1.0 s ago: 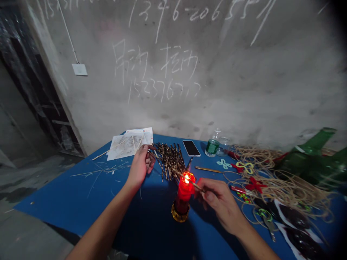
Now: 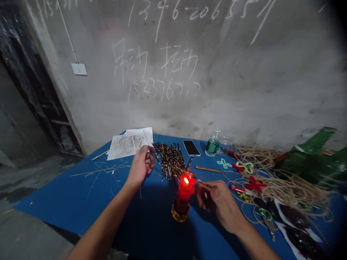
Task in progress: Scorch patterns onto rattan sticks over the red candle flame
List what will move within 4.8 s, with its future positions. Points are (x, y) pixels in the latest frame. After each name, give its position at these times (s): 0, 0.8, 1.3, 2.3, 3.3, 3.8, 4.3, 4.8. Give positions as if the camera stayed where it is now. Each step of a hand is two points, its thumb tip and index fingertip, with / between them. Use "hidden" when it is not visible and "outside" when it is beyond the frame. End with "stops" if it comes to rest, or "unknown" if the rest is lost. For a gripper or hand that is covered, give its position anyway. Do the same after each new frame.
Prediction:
scorch-patterned rattan stick: (178, 169) (187, 166) (197, 168) (198, 174) (200, 177) stops
left hand: (149, 144)/(153, 153) (153, 149)/(149, 166) (159, 152)/(149, 170) (159, 172)/(150, 183) (159, 176)/(157, 186) (161, 177)/(157, 185) (163, 177)/(156, 185) (162, 175)/(155, 183)
right hand: (212, 186)/(203, 210) (233, 172)/(214, 195) (252, 176)/(219, 195) (240, 167)/(229, 185) (210, 173)/(205, 195) (212, 174)/(212, 199) (210, 173)/(213, 199) (211, 173)/(206, 188)

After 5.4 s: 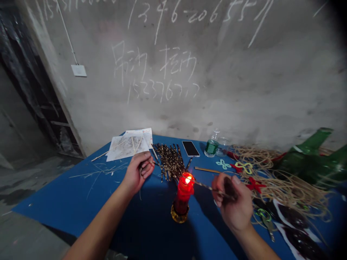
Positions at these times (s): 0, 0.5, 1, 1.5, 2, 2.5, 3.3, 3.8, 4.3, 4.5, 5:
scorch-patterned rattan stick: (189, 179) (181, 177) (174, 171) (173, 169) (172, 169) (171, 168) (165, 165) (164, 165) (179, 170) (180, 172) (179, 177)
left hand: (153, 154)/(142, 168) (147, 146)/(139, 163) (138, 141)/(139, 157) (136, 141)/(141, 154) (139, 142)/(140, 154) (138, 143)/(140, 152) (134, 145)/(136, 150) (134, 145)/(136, 150) (140, 151)/(143, 159) (144, 158)/(144, 168) (147, 167)/(146, 177)
right hand: (231, 174)/(221, 196) (220, 180)/(216, 203) (205, 183)/(205, 198) (203, 183)/(200, 194) (202, 186)/(199, 194) (202, 186)/(201, 191) (197, 186)/(198, 186) (196, 185)/(197, 184) (219, 178)/(215, 186) (226, 175)/(222, 184) (226, 171)/(225, 186)

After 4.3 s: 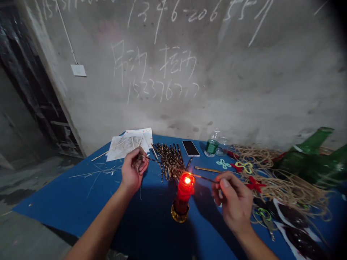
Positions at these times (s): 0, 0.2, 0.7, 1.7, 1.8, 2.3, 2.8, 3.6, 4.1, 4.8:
scorch-patterned rattan stick: (179, 170) (180, 171) (180, 177) (178, 177) (177, 177) (169, 174) (166, 174) (166, 174) (166, 174) (177, 174)
left hand: (140, 150)/(143, 158) (144, 157)/(144, 168) (147, 167)/(146, 176) (142, 154)/(144, 175) (140, 152)/(143, 174) (132, 147)/(138, 170) (129, 147)/(137, 169) (131, 146)/(137, 169) (131, 147)/(137, 169) (138, 149)/(141, 171)
right hand: (220, 177)/(216, 186) (226, 174)/(222, 183) (226, 171)/(225, 186) (223, 171)/(224, 195) (222, 171)/(222, 195) (213, 173)/(212, 194) (210, 176)/(209, 192) (209, 175)/(209, 191) (210, 177)/(209, 187) (221, 175)/(218, 182)

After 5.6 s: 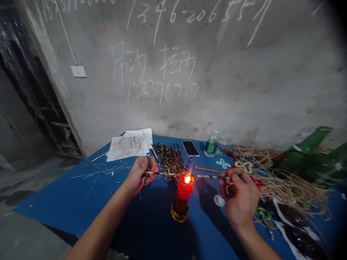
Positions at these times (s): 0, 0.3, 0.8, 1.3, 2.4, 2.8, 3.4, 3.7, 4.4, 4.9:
scorch-patterned rattan stick: (186, 175) (188, 176) (188, 176) (184, 176) (170, 171) (169, 170) (165, 169) (168, 169) (173, 168) (182, 171)
left hand: (147, 156)/(150, 175) (148, 160)/(151, 177) (149, 159)/(151, 177) (147, 154)/(149, 173) (136, 143)/(140, 162) (131, 142)/(139, 161) (127, 142)/(135, 161) (130, 142)/(137, 162) (136, 143)/(137, 166) (144, 152)/(148, 174)
right hand: (229, 172)/(229, 178) (230, 171)/(230, 177) (229, 172)/(230, 178) (227, 173)/(226, 179) (209, 181)/(208, 189) (208, 180)/(207, 188) (201, 181)/(201, 184) (205, 179)/(203, 185) (213, 173)/(210, 188) (226, 166)/(219, 174)

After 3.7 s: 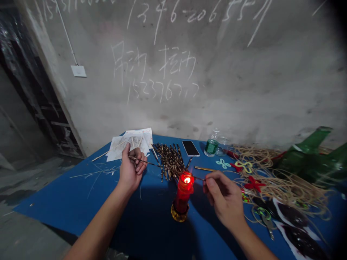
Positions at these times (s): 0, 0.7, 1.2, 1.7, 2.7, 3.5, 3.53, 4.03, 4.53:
scorch-patterned rattan stick: (168, 169) (172, 168) (182, 170) (189, 170) (191, 176) (202, 173) (202, 173) (210, 173) (212, 181)
left hand: (130, 141)/(136, 161) (136, 143)/(137, 165) (144, 151)/(148, 173) (144, 178)/(154, 186) (135, 151)/(143, 181) stops
right hand: (205, 179)/(203, 184) (212, 172)/(210, 187) (226, 165)/(219, 174) (229, 163)/(225, 171) (229, 163)/(226, 171) (242, 161)/(239, 167) (243, 161)/(240, 167) (251, 161)/(249, 167) (249, 159)/(246, 168)

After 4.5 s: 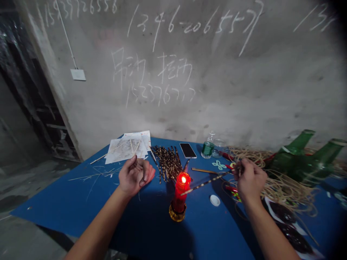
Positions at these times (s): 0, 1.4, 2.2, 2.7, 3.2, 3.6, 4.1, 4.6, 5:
scorch-patterned rattan stick: (208, 181) (206, 171) (205, 174) (205, 173) (206, 172) (206, 172) (199, 171) (197, 171) (195, 171)
left hand: (136, 154)/(144, 181) (136, 155)/(144, 181) (136, 154)/(145, 181) (137, 155)/(145, 181) (138, 156)/(146, 181) (138, 156)/(145, 181) (135, 153)/(139, 173) (136, 152)/(136, 169) (137, 152)/(136, 169)
right hand: (241, 159)/(239, 168) (239, 159)/(236, 166) (236, 159)/(234, 164) (236, 160)/(234, 163) (239, 160)/(236, 164) (241, 160)/(239, 163) (229, 156)/(225, 169) (224, 157)/(222, 170) (224, 157)/(220, 167)

